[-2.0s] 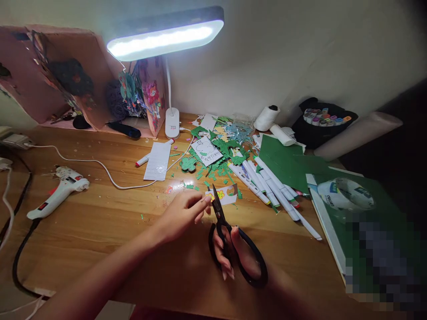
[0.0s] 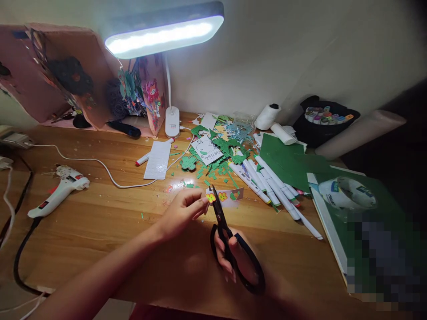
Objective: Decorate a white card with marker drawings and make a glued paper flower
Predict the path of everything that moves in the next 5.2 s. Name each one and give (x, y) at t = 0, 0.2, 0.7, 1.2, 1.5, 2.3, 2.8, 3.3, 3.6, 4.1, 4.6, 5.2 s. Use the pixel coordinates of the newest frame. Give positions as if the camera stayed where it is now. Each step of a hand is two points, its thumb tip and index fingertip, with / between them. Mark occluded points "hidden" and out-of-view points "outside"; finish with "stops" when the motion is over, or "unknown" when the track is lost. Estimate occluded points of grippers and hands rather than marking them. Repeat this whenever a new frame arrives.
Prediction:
white paper strip with cutouts: (229, 196) (229, 200) (226, 204) (214, 211) (216, 211) (213, 212) (208, 209) (209, 212) (206, 211) (206, 211) (227, 212) (229, 212)
small yellow paper flower: (211, 197) (211, 196) (209, 194) (210, 199) (212, 200) (212, 200) (210, 199) (211, 201) (209, 200) (208, 200) (216, 204) (217, 205)
left hand: (211, 198)/(200, 215) (210, 196)/(204, 213) (207, 192)/(206, 209) (209, 196)/(207, 208) (209, 198)/(210, 209) (210, 197)/(209, 210) (208, 195)/(207, 208) (206, 197)/(206, 209) (206, 194)/(203, 207) (208, 194)/(203, 208) (215, 200)/(210, 214) (216, 200)/(211, 215)
right hand: (230, 237)/(218, 251) (233, 238)/(219, 251) (233, 237)/(220, 250) (239, 236)/(215, 254) (242, 236)/(216, 254) (237, 243)/(216, 256) (235, 245)/(215, 257) (235, 247)/(216, 261) (230, 245)/(216, 259) (229, 244)/(216, 260) (245, 241)/(220, 257) (242, 242)/(218, 256)

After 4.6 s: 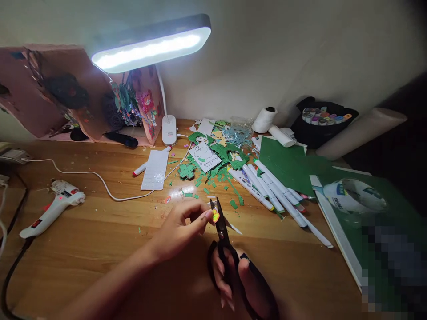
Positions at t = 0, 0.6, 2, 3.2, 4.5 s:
black scissors: (225, 244) (226, 244) (230, 235) (235, 230) (224, 250)
white paper strip with cutouts: (228, 223) (231, 224) (200, 216) (198, 203) (213, 209)
small yellow paper flower: (216, 216) (217, 217) (171, 194) hidden hidden
left hand: (214, 212)/(210, 227) (215, 213)/(211, 228) (175, 189)/(172, 195) (197, 197)/(194, 208) (214, 209)/(201, 212)
right hand: (249, 258)/(223, 275) (245, 259)/(221, 274) (235, 227)/(223, 252) (246, 224)/(225, 246) (238, 252)/(210, 277)

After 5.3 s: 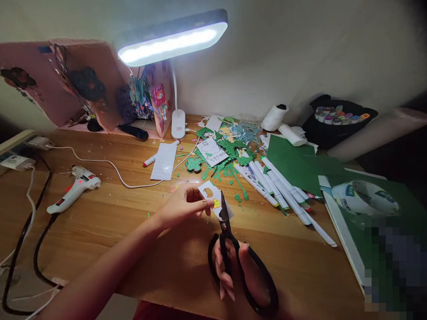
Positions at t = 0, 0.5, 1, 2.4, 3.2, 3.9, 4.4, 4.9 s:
left hand: (220, 203)/(211, 207) (217, 205)/(209, 211) (214, 203)/(209, 207) (218, 202)/(208, 208) (215, 193)/(210, 202) (217, 200)/(210, 210) (218, 200)/(211, 209) (217, 191)/(205, 207)
right hand: (244, 243)/(217, 265) (232, 251)/(215, 270) (246, 255)/(221, 269) (240, 241)/(221, 262) (238, 241)/(222, 256) (249, 259)/(219, 266) (245, 253)/(220, 265) (239, 252)/(224, 266)

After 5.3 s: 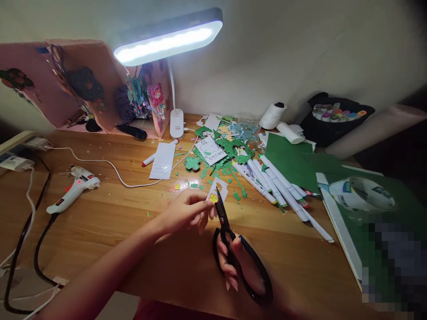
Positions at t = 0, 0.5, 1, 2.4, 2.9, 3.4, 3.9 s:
white paper strip with cutouts: (217, 193) (218, 195) (219, 193) (221, 193) (221, 196) (225, 199) (223, 203)
left hand: (219, 203)/(213, 219) (216, 200)/(210, 215) (216, 199)/(207, 217) (211, 191)/(202, 213) (209, 189)/(208, 204) (218, 200)/(211, 215) (213, 194)/(208, 207)
right hand: (235, 238)/(222, 257) (237, 243)/(223, 260) (240, 242)/(223, 259) (236, 243)/(222, 260) (238, 248)/(225, 262) (248, 249)/(221, 258) (241, 248)/(222, 261)

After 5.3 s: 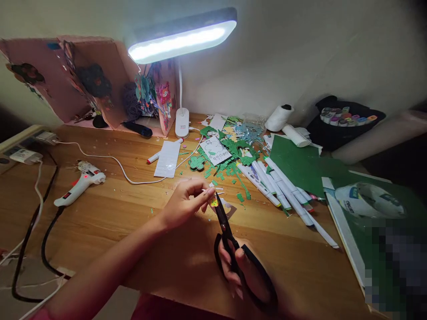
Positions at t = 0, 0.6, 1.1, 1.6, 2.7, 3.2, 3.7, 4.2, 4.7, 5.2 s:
white paper strip with cutouts: (223, 205) (228, 201) (236, 200) (233, 199) (232, 201) (230, 201) (224, 205) (228, 197) (229, 198) (225, 197)
small yellow paper flower: (214, 203) (219, 200) (226, 203) (227, 204) (226, 205) (222, 203) (215, 202) (221, 195) stops
left hand: (217, 190)/(209, 204) (219, 192)/(213, 205) (224, 201)/(217, 213) (228, 206)/(221, 219) (226, 206)/(215, 221) (221, 196)/(214, 210) (218, 187)/(212, 200) (221, 192)/(213, 203) (224, 195)/(219, 207) (221, 196)/(212, 209)
right hand: (239, 249)/(223, 262) (244, 248)/(225, 260) (250, 246)/(223, 256) (250, 243)/(222, 257) (247, 247)/(223, 256) (242, 243)/(225, 254) (235, 249)/(225, 260) (236, 236)/(224, 253) (238, 235)/(225, 252) (239, 241)/(223, 255)

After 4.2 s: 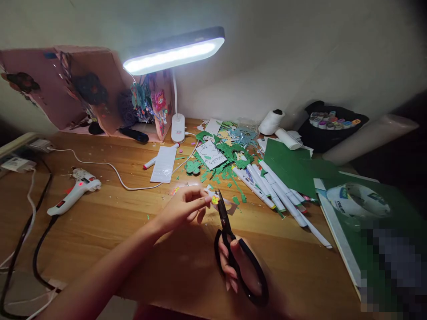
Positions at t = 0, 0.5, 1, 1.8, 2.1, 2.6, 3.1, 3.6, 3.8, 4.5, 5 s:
white paper strip with cutouts: (223, 202) (224, 202) (220, 201) (217, 203) (214, 197) (215, 193) (217, 192) (215, 193) (213, 196) (215, 201) (217, 194)
small yellow paper flower: (216, 200) (216, 200) (214, 201) (215, 208) (214, 205) (214, 204) (212, 203) (213, 205) (214, 208) (219, 212) (215, 208)
left hand: (215, 197)/(209, 208) (219, 200)/(214, 211) (216, 201)/(208, 214) (218, 207)/(208, 219) (217, 202)/(211, 216) (215, 199)/(209, 213) (213, 197)/(206, 212) (215, 200)/(206, 214) (217, 205)/(208, 220) (220, 211)/(215, 228) (216, 203)/(208, 217)
right hand: (232, 240)/(221, 258) (234, 239)/(221, 257) (234, 245)/(220, 260) (237, 247)/(220, 263) (238, 248)/(222, 263) (236, 248)/(223, 263) (238, 250)/(223, 263) (238, 253)/(222, 266) (241, 257)/(222, 269) (238, 253)/(222, 263) (235, 248)/(219, 257)

